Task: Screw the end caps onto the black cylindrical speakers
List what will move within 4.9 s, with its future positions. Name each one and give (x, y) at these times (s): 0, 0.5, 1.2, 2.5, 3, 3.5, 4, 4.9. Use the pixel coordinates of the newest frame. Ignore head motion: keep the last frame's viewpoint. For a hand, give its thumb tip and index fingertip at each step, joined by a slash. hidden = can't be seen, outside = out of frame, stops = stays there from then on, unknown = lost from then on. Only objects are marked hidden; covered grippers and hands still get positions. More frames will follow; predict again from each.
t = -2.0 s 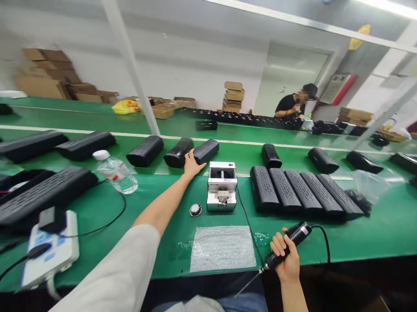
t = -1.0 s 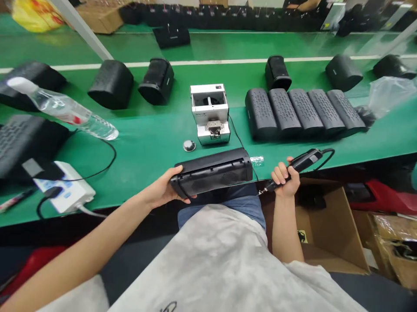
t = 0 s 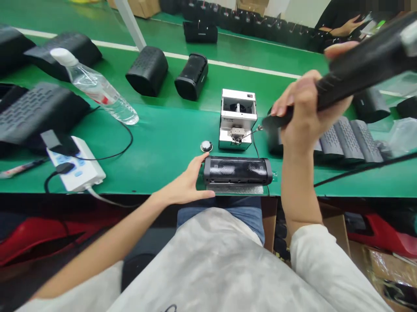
black electric screwdriver: (345, 76) (282, 62) (214, 91) (312, 51) (287, 56) (277, 67) (253, 99) (323, 56)
black cylindrical speaker: (238, 171) (241, 176) (239, 179) (241, 178) (241, 177) (242, 179) (235, 180) (242, 178)
left hand: (215, 186)/(210, 155) (223, 195)/(215, 157) (228, 198)/(218, 161) (224, 196)/(216, 158) (224, 196)/(213, 155) (223, 195)/(214, 157) (223, 200)/(214, 161) (224, 195)/(216, 160)
right hand: (307, 74)/(326, 56) (249, 57)/(269, 57) (186, 100)/(200, 82) (270, 40)/(290, 43) (250, 59)/(269, 59) (230, 73)/(252, 64) (213, 119)/(227, 116) (275, 40)/(299, 43)

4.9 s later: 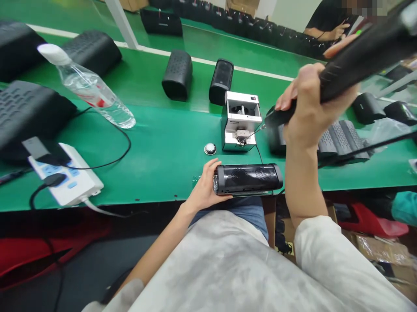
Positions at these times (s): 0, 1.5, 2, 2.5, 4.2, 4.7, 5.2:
black electric screwdriver: (345, 69) hidden hidden (334, 82) hidden hidden hidden
black cylindrical speaker: (249, 179) (242, 182) (240, 180) (249, 179) (224, 183) (229, 180) (250, 179)
left hand: (232, 197)/(222, 163) (234, 210)/(223, 164) (236, 210)/(224, 165) (232, 199)/(221, 163) (230, 207)/(225, 174) (231, 207)/(223, 169) (231, 197)/(220, 160)

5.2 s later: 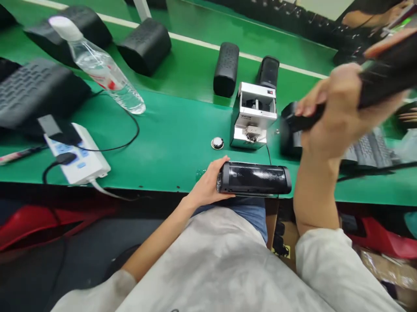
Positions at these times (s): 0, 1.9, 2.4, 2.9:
black cylindrical speaker: (255, 179) (239, 182) (247, 188) (254, 178)
left hand: (233, 195)/(226, 156) (239, 204)/(228, 155) (238, 202)/(231, 158) (232, 194)/(227, 156)

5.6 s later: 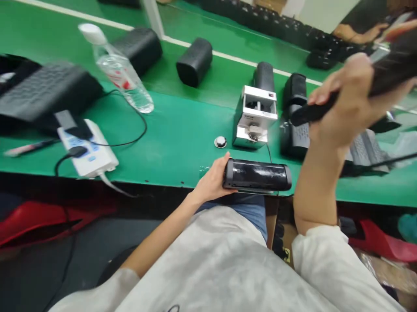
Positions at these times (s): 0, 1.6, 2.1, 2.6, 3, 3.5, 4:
black electric screwdriver: hidden (369, 172) (357, 120) (346, 79) (339, 51) outside outside
left hand: (237, 190)/(229, 151) (238, 191)/(231, 155) (238, 196)/(234, 159) (235, 190)/(231, 154) (234, 189)/(231, 153) (237, 189)/(229, 152) (237, 190)/(226, 151)

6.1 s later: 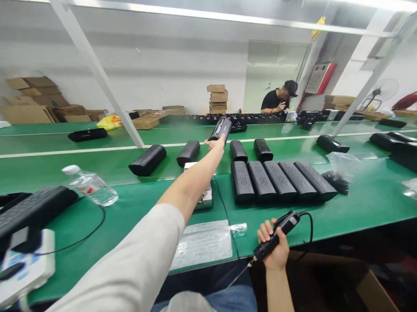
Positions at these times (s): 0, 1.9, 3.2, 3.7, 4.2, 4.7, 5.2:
black electric screwdriver: (277, 237) (273, 231) (208, 154) (189, 157) (162, 182) (143, 189) (151, 188)
black cylindrical speaker: (220, 132) (224, 152) stops
black cylindrical speaker: (189, 153) (157, 166) (235, 243) (245, 244) stops
left hand: (223, 134)/(212, 137) (145, 192)/(145, 177) (189, 273)/(182, 223) (191, 279)/(186, 226) (192, 278)/(187, 228) (192, 281)/(186, 232) (192, 282)/(187, 231)
right hand: (279, 226)/(274, 225) (277, 214)/(269, 209) (186, 160)/(205, 152) (175, 160)/(189, 156) (145, 175)/(157, 159) (131, 205)/(136, 201) (132, 207)/(143, 198)

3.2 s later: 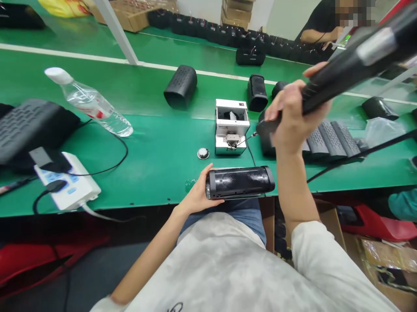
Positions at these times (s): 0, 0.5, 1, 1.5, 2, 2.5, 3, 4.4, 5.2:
black electric screwdriver: (336, 76) (267, 81) (253, 111) (213, 118) (221, 119) (289, 74) (267, 80) (242, 133) (272, 69)
left hand: (223, 200)/(211, 164) (227, 205)/(217, 166) (228, 204)/(219, 168) (228, 206)/(219, 171) (227, 206)/(219, 171) (226, 202)/(216, 166) (226, 202)/(216, 166) (230, 211)/(222, 174) (226, 201)/(218, 167)
right hand: (290, 81)/(307, 75) (241, 83)/(257, 81) (219, 95)/(233, 68) (186, 137)/(194, 134) (187, 140)/(197, 132) (257, 64)/(276, 64) (241, 84)/(254, 82) (215, 137)/(235, 129) (240, 84)/(257, 75)

